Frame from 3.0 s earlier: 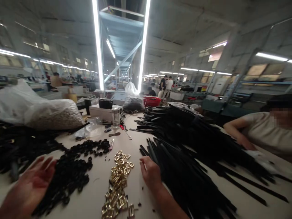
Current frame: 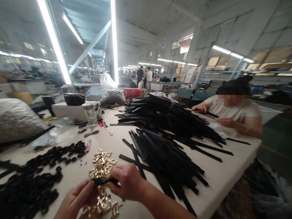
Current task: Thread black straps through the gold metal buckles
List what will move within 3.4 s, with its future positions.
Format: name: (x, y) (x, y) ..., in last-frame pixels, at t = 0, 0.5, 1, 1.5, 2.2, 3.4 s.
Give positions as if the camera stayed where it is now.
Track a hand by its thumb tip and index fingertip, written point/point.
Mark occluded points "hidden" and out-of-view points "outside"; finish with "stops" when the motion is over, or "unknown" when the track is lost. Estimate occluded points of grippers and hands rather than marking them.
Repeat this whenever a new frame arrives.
black strap: (106, 181) (106, 184) (125, 155) (125, 156) (118, 164) (114, 176)
gold metal buckle: hidden hidden hidden hidden (113, 161) (105, 174)
left hand: (95, 183)/(99, 185) (101, 182)/(101, 190) (95, 164)/(95, 167) (109, 154)/(111, 154) (111, 162)/(109, 160) (105, 175)/(104, 168)
right hand: (108, 186)/(110, 183) (102, 188)/(102, 188) (126, 156)/(127, 158) (124, 156)/(125, 159) (115, 165)/(117, 167) (105, 181)/(106, 176)

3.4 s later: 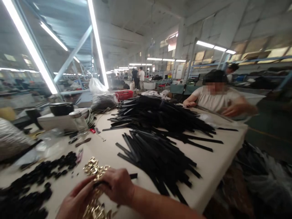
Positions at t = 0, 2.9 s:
black strap: (104, 183) (87, 185)
right hand: (95, 190)/(97, 184) (96, 194)/(94, 196)

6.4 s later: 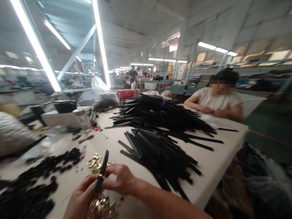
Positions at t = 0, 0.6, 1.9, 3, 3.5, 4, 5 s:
black strap: (103, 172) (103, 161) (102, 160) (95, 170) (95, 171) (93, 175) (97, 174)
gold metal buckle: (101, 176) (106, 167) (107, 164) (101, 179) hidden hidden hidden
left hand: (104, 178)/(103, 177) (108, 179)/(108, 181) (88, 173)/(87, 168) (96, 176)/(95, 175) unknown
right hand: (94, 190)/(96, 180) (104, 170)/(100, 176) (106, 168)/(105, 174) (101, 182)/(99, 186) (102, 187)/(97, 190) (106, 185)/(101, 189) (102, 187)/(101, 190)

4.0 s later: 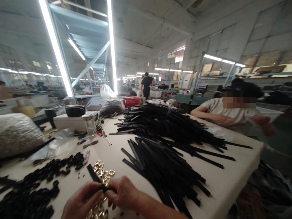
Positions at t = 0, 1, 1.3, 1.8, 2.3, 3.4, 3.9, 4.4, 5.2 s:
black strap: (98, 181) (101, 179) (102, 175) (103, 174) (103, 170) (113, 159) (110, 162) (113, 158) (120, 154)
gold metal buckle: hidden hidden (108, 186) (107, 180) (111, 176) hidden hidden hidden hidden
right hand: (109, 193)/(105, 197) (106, 195)/(105, 197) (107, 190)/(102, 192) (105, 186)/(103, 190) (109, 179)/(107, 184) (117, 167)/(116, 173) (113, 171)/(114, 176) (115, 171)/(114, 173) (121, 160)/(118, 165)

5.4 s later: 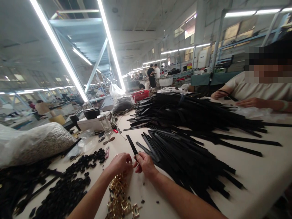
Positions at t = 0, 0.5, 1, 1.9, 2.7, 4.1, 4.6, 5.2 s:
black strap: (134, 149) (132, 149) (126, 154) (124, 159) (117, 166) (118, 169) (115, 169) (116, 173)
left hand: (130, 164)/(130, 163) (129, 167)/(129, 165) (121, 163)/(122, 165) (107, 164)/(104, 166) (120, 175)/(119, 178) (121, 179)/(122, 177) (122, 179)/(122, 179) (120, 178)/(120, 181)
right hand: (134, 153)/(134, 158) (134, 155)/(133, 159) (131, 160)/(131, 164) (129, 165)/(130, 171) (123, 175)/(122, 178) (121, 184)/(118, 183) (123, 184)/(119, 185) (123, 185)/(122, 188)

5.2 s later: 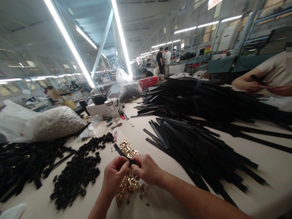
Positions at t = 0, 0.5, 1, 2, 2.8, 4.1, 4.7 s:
black strap: (125, 156) (126, 156) (125, 154) (123, 157) (130, 162) (129, 158) (129, 157)
small black keeper loop: hidden (117, 155) (113, 154) (118, 156) (131, 164) (126, 158) (126, 157)
left hand: (130, 161)/(129, 163) (118, 156)/(117, 154) (113, 155)/(114, 151) (120, 158)/(122, 155) (132, 170)/(136, 170) (122, 158)/(121, 157) (122, 159)/(121, 161)
right hand: (132, 167)/(131, 169) (132, 163)/(132, 166) (132, 157)/(130, 167) (133, 162)/(131, 165) (132, 161)/(128, 165) (132, 162)/(129, 162) (133, 162)/(129, 162)

